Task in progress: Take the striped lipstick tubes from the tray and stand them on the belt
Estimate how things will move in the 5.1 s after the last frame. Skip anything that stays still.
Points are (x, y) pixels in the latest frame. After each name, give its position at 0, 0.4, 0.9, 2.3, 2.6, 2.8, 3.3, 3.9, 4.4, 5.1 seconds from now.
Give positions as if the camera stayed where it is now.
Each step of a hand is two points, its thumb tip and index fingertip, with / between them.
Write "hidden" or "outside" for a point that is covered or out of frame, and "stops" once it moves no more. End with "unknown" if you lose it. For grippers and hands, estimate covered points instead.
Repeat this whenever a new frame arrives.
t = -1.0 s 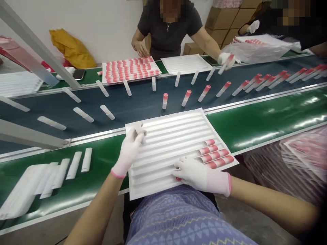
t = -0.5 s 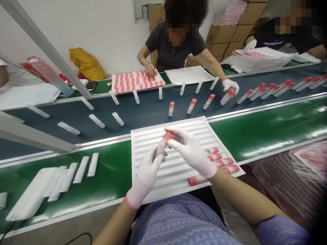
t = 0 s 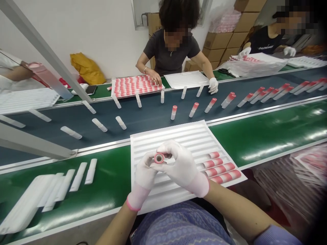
white lipstick tube: (157, 162) (157, 159) (159, 156) (164, 117) stops
white lipstick tube: (121, 122) (121, 122) (121, 122) hidden (149, 147) (162, 155) (156, 157) (158, 156) (163, 154) (156, 142)
red and white striped lipstick tube: (159, 158) (159, 155) (160, 152) (186, 106) stops
red and white striped lipstick tube: hidden hidden hidden hidden (188, 176) (177, 142) (155, 151) (160, 152) (164, 150) (158, 141)
right hand: (154, 163)/(159, 157) (154, 160)/(155, 153) (156, 158)/(157, 152) (188, 188)/(185, 186) (186, 176)/(186, 179) (176, 143)/(173, 131) (161, 155)/(158, 143) (156, 159)/(158, 153) (156, 160)/(153, 148) (155, 147)/(156, 143)

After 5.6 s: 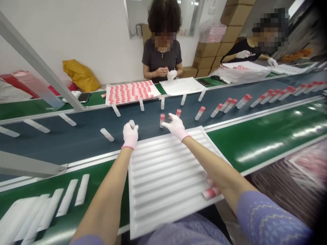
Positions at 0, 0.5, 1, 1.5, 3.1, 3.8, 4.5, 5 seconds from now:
white lipstick tube: (162, 125) (177, 133) stops
white lipstick tube: (132, 125) (151, 156) (170, 177) (170, 175) (165, 123) (176, 125) stops
white lipstick tube: (107, 135) (107, 135) (107, 135) (107, 135) (107, 135) (140, 149) (179, 167) (172, 170)
red and white striped lipstick tube: (162, 119) (195, 115) stops
red and white striped lipstick tube: hidden hidden (193, 174) (189, 175) (171, 116) (177, 119) stops
red and white striped lipstick tube: hidden hidden hidden hidden hidden (217, 160) (187, 155) (173, 164)
left hand: (136, 126)/(133, 123) (150, 156)/(150, 152) (166, 172)/(166, 166) (167, 173)/(164, 164) (137, 142)/(129, 133) unknown
right hand: (162, 125)/(164, 117) (204, 199)/(209, 206) (174, 169)/(173, 151) (177, 165)/(168, 150) (166, 122)/(165, 119) (218, 162)/(224, 164) (185, 155)/(188, 154) (168, 171)/(166, 157)

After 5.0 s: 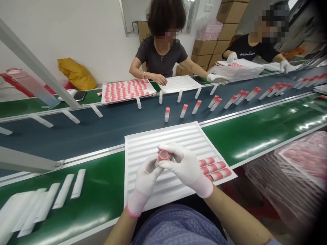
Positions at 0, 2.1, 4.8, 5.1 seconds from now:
white lipstick tube: (161, 160) (179, 118) stops
white lipstick tube: (65, 189) (65, 189) hidden (162, 161)
red and white striped lipstick tube: (164, 156) (181, 111) stops
red and white striped lipstick tube: hidden (208, 162) (162, 114) (162, 114)
red and white striped lipstick tube: hidden hidden (213, 161) (179, 151)
right hand: (159, 162)/(158, 149) (207, 160)/(214, 162) (212, 160)/(210, 159) (180, 152)/(176, 140)

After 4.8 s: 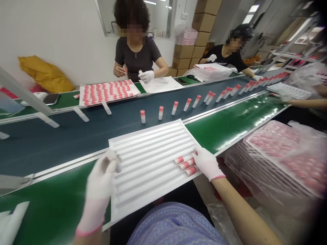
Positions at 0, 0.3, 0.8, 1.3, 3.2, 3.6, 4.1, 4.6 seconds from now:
white lipstick tube: hidden (147, 159) (143, 160) (137, 164) (140, 120) stops
white lipstick tube: (15, 222) (15, 222) (15, 222) (15, 222) (107, 161) (138, 154) (134, 155) (127, 161)
red and white striped lipstick tube: (196, 154) (162, 147) (145, 152) (138, 160) (139, 115) stops
red and white striped lipstick tube: hidden hidden hidden hidden (174, 156) (139, 145) (131, 145) (128, 156)
right hand: (196, 153)/(194, 153) (163, 148)/(160, 138) (147, 159)/(140, 145) (138, 169)/(134, 161) (172, 156)/(170, 158) (147, 146)/(139, 140) (145, 150)/(137, 134) (128, 166)/(132, 158)

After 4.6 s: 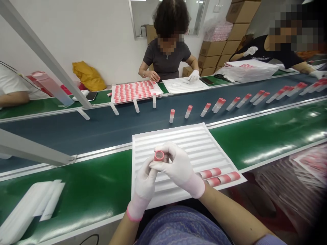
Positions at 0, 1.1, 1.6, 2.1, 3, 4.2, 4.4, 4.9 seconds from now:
white lipstick tube: (158, 161) (157, 117) (195, 120) stops
white lipstick tube: (53, 201) (53, 201) (53, 201) (101, 174) (151, 171) (175, 125) stops
white lipstick tube: (46, 197) (46, 197) (46, 197) (46, 197) (46, 197) (157, 164) (166, 161) (173, 169)
red and white striped lipstick tube: (159, 156) (160, 111) (197, 114) stops
red and white striped lipstick tube: hidden hidden (206, 172) (202, 173) (158, 158) (177, 120) stops
left hand: (158, 162)/(159, 158) (98, 170)/(91, 164) unknown
right hand: (152, 163)/(156, 156) (159, 116)/(160, 114) (188, 144)/(184, 136) (199, 171)/(197, 172) (156, 163)/(151, 150) (222, 175)/(213, 170) (214, 171)/(212, 175) (233, 172)/(240, 170)

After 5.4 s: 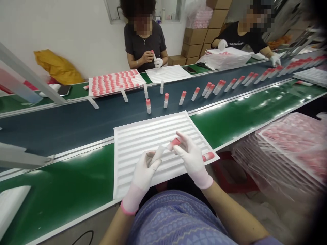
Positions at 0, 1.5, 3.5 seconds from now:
white lipstick tube: (158, 154) (141, 152) (147, 112)
red and white striped lipstick tube: (174, 144) (145, 149) (145, 105)
left hand: (160, 158)/(157, 154) (146, 155)/(149, 149) unknown
right hand: (174, 147)/(174, 136) (143, 155)/(141, 147) (204, 153)/(206, 140)

